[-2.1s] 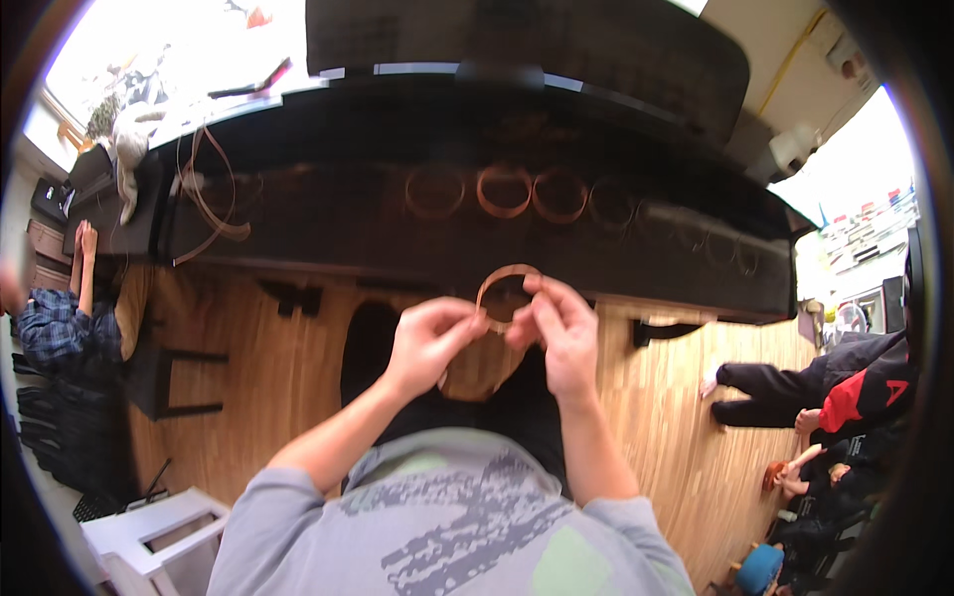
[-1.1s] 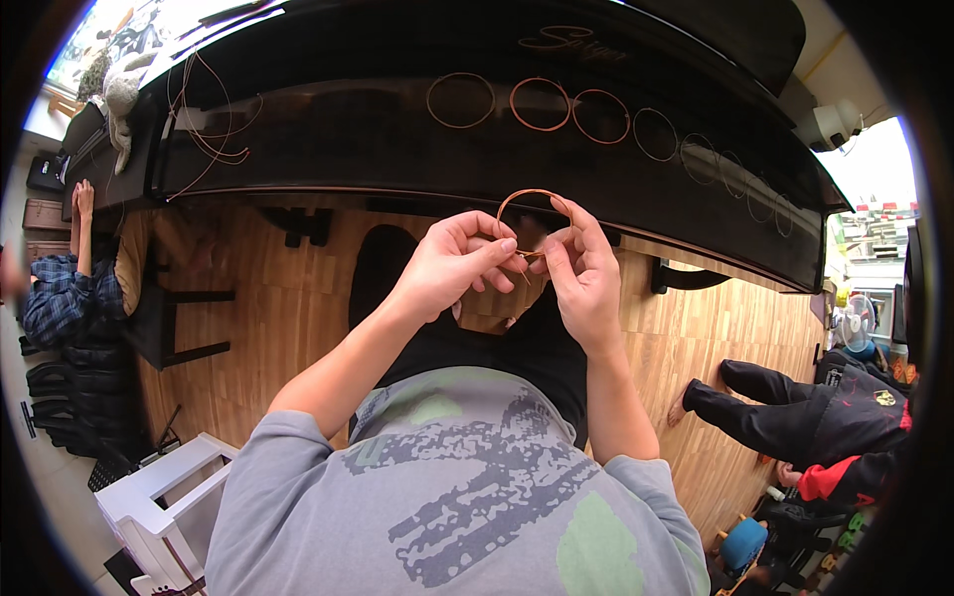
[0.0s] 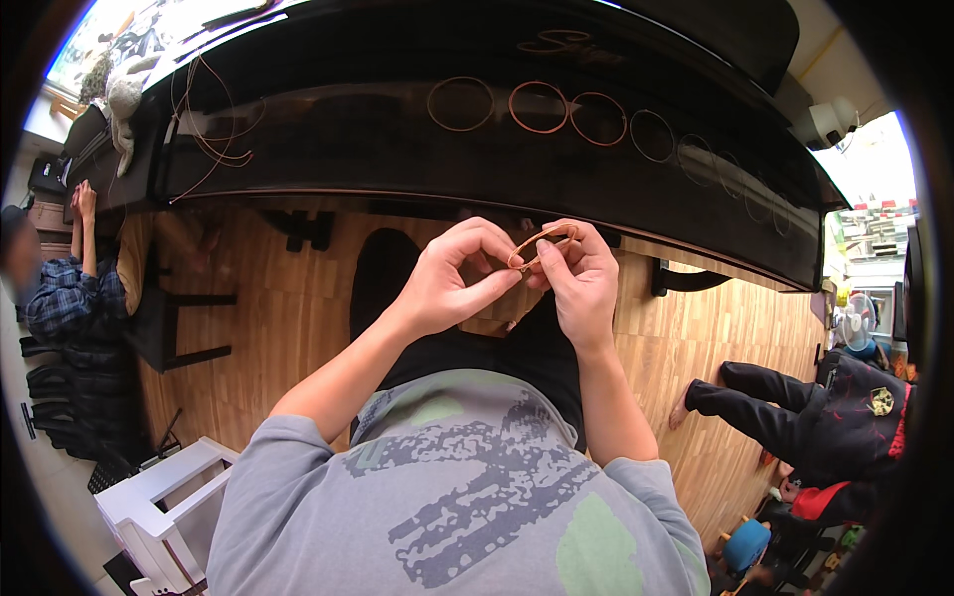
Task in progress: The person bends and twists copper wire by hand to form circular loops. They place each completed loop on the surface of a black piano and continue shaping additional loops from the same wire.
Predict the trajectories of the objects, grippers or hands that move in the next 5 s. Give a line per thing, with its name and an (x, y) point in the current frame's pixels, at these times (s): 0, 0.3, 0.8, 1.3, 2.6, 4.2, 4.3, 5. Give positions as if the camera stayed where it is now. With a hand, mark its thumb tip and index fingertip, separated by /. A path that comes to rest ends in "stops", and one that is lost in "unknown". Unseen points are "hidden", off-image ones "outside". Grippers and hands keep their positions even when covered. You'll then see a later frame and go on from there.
copper wire loop: (540, 247) (523, 235) (525, 215) (524, 244) (453, 191) (404, 103) (399, 103) (396, 101)
left hand: (512, 273)/(509, 265) (509, 277)/(516, 268) (500, 248)/(503, 238) (503, 264)/(519, 255) (438, 165)/(437, 164) (415, 114)/(405, 93) (412, 113)/(403, 99) (281, 159)/(278, 160)
right hand: (545, 242)/(545, 228) (533, 248)/(535, 235) (544, 245)/(543, 241) (534, 262)/(529, 243) (477, 166)/(485, 151) (508, 162)/(506, 145) (508, 163)/(507, 149) (503, 164)/(505, 163)

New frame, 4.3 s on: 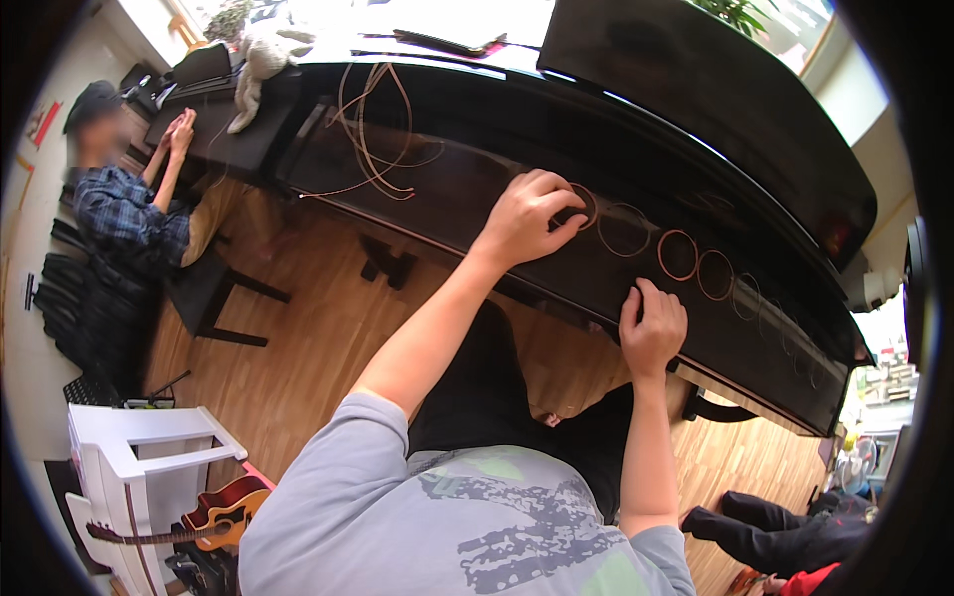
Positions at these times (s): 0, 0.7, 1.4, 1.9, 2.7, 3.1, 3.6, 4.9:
long copper wire: (364, 142) (364, 142) (448, 118) (500, 165) (613, 296) (641, 323) (648, 440) (615, 418)
left hand: (580, 221)/(578, 206) (448, 211)/(444, 210) (454, 130)/(466, 126) (503, 193)/(497, 196) (599, 407)/(600, 400) (592, 427)/(602, 423) (573, 505)/(586, 492) (613, 402)/(642, 379)

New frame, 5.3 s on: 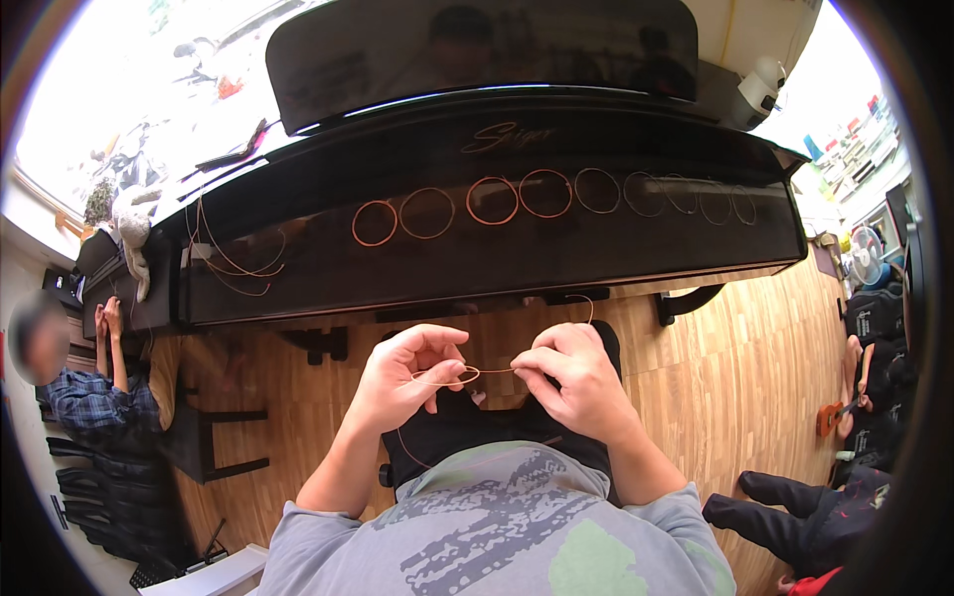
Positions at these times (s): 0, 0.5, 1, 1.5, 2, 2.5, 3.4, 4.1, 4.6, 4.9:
long copper wire: (486, 372) (508, 367) (526, 369) (525, 375) (517, 377) (500, 349) (513, 348) (475, 357) (481, 369) (493, 341)
left hand: (459, 364)/(464, 336) (494, 362)/(494, 341) (502, 373)/(504, 371) (500, 375)/(502, 373) (497, 360)/(499, 360) (509, 360)/(510, 354) (495, 364)/(495, 369) (466, 323)/(467, 320) (480, 335)/(477, 322) (466, 335)/(466, 318)
right hand: (525, 375)/(523, 367) (531, 370)/(528, 355) (619, 294)/(639, 269) (638, 260)/(651, 227) (583, 296)/(565, 286) (541, 324)/(524, 320) (561, 284)/(546, 289) (614, 332)/(592, 338) (510, 344)/(495, 340) (521, 327)/(514, 332)

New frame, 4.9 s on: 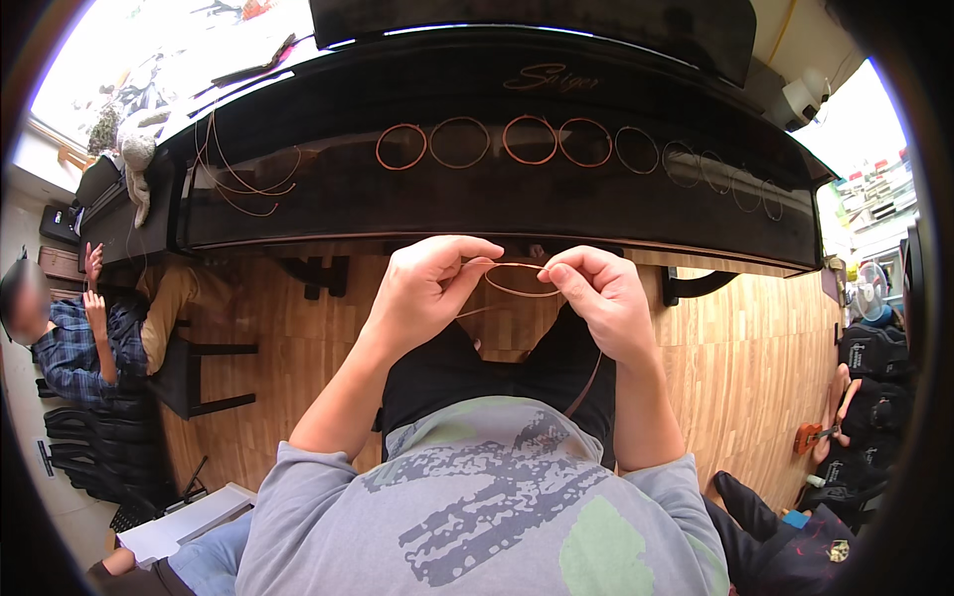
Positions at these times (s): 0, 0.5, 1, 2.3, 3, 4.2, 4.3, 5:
long copper wire: (522, 280) (537, 301) (555, 325) (556, 337) (559, 336) hidden hidden (562, 340)
left hand: (492, 269)/(495, 251) (526, 300)/(523, 290) (535, 331)/(535, 328) (541, 347)/(540, 341) (545, 348)/(544, 342) unknown
right hand: (554, 268)/(544, 274) (541, 298)/(539, 294) unknown

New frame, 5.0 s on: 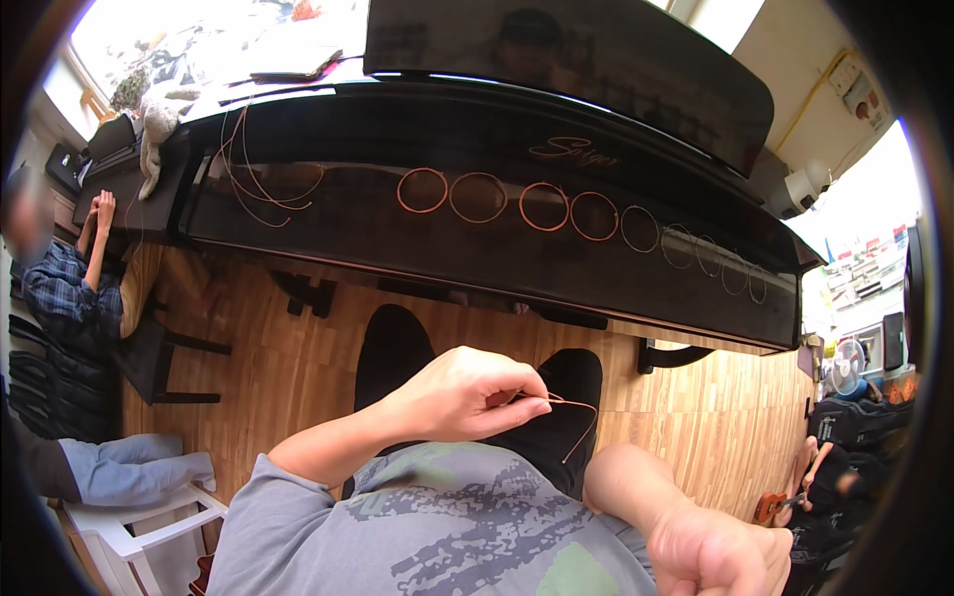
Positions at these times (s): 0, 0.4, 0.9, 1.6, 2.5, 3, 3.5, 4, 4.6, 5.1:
long copper wire: (552, 399) (551, 398) (551, 396) (547, 385) (566, 321) (548, 318) (539, 317) (537, 280) (533, 274) (543, 303)

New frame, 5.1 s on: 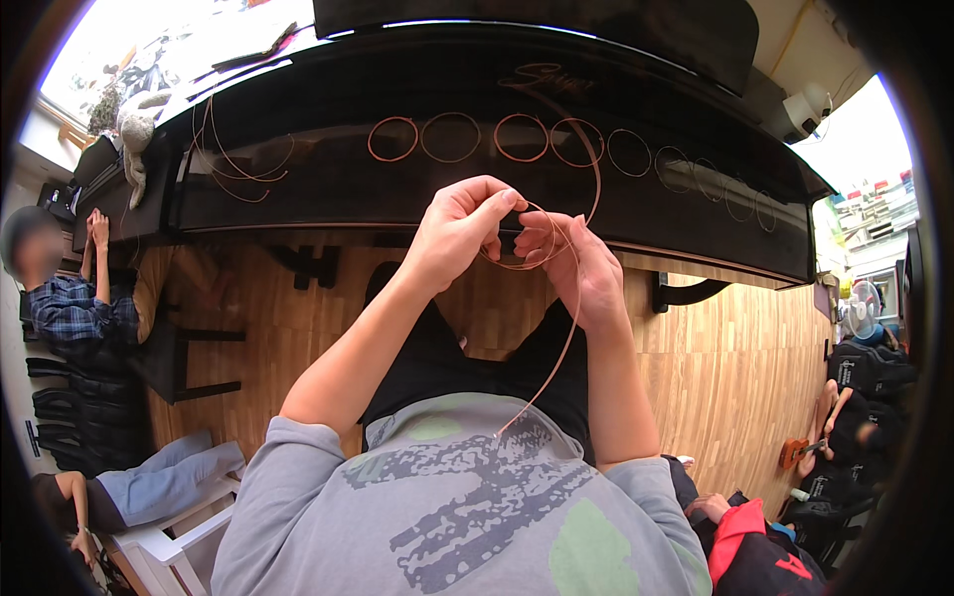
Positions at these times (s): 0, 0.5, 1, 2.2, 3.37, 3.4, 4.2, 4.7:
long copper wire: (525, 235) (521, 246) (523, 253) (532, 256) (522, 248) (522, 248) (526, 242) (525, 252)
left hand: (512, 190)/(520, 207) (519, 202)/(524, 215) (520, 210)/(528, 223) (524, 220)/(525, 247) (496, 198)/(500, 229) (495, 197)/(499, 229) (478, 203)/(494, 224) (470, 221)/(477, 230)
right hand: (579, 212)/(528, 215) (555, 215)/(530, 230) (544, 224)/(542, 257) (554, 213)/(562, 249) (557, 225)/(541, 241) (556, 226)/(540, 242) (569, 210)/(555, 224) (555, 216)/(545, 233)

